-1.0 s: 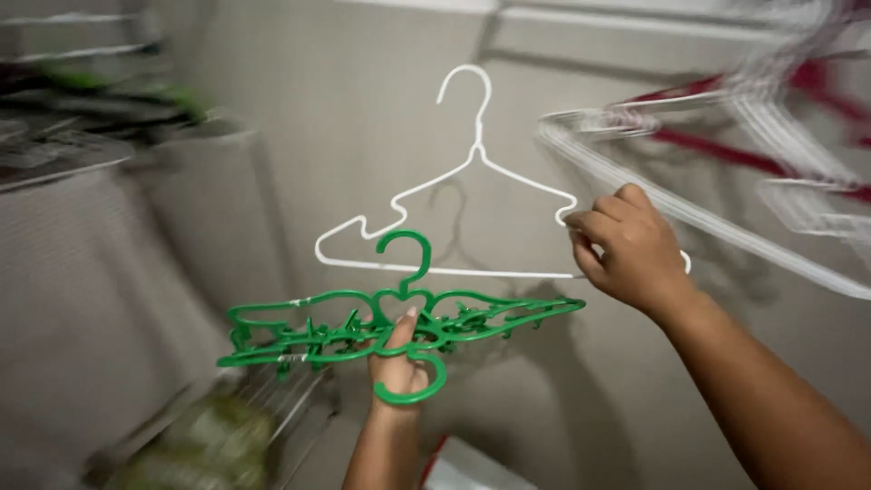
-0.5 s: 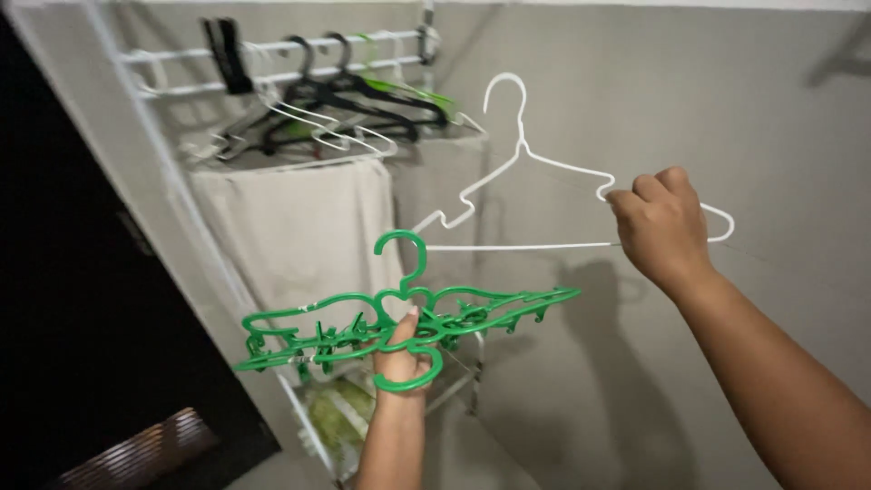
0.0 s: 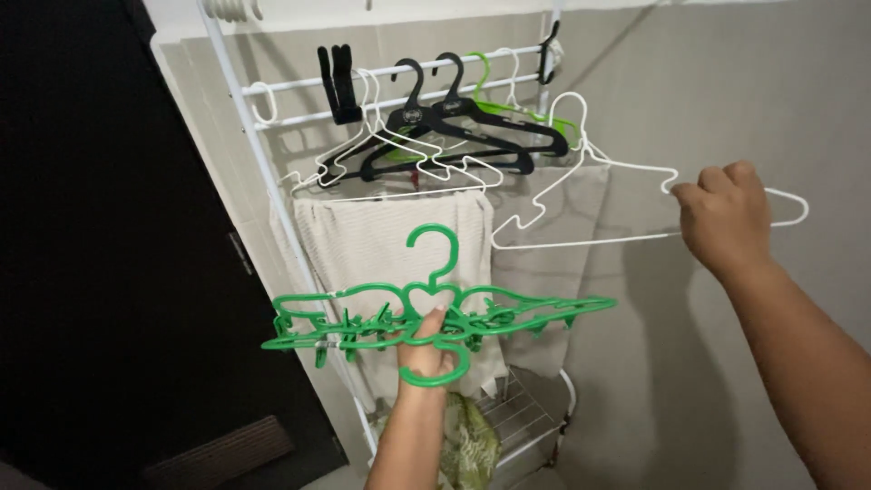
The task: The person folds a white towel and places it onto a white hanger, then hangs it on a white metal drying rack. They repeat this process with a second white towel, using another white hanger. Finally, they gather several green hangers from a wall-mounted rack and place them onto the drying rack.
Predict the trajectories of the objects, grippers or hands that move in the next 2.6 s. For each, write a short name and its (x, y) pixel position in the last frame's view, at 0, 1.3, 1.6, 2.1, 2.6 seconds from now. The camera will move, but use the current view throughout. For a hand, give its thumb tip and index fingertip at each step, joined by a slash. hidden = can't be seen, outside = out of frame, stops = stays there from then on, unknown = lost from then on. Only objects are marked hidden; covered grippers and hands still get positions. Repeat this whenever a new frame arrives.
white wire hanger: (612, 199) (388, 152) (389, 159) (412, 153) hidden
bunch of green clip hangers: (433, 316) (333, 316) (335, 323) (406, 304) (498, 315)
left hand: (442, 306)/(437, 297) (343, 306)/(310, 307) (343, 312)/(310, 314) (416, 298)/(409, 291) (510, 311)/(507, 303)
right hand: (693, 196)/(676, 193) (452, 155)/(452, 155) (449, 181)/(450, 177) (507, 202)/(507, 202) (599, 280)/(583, 267)

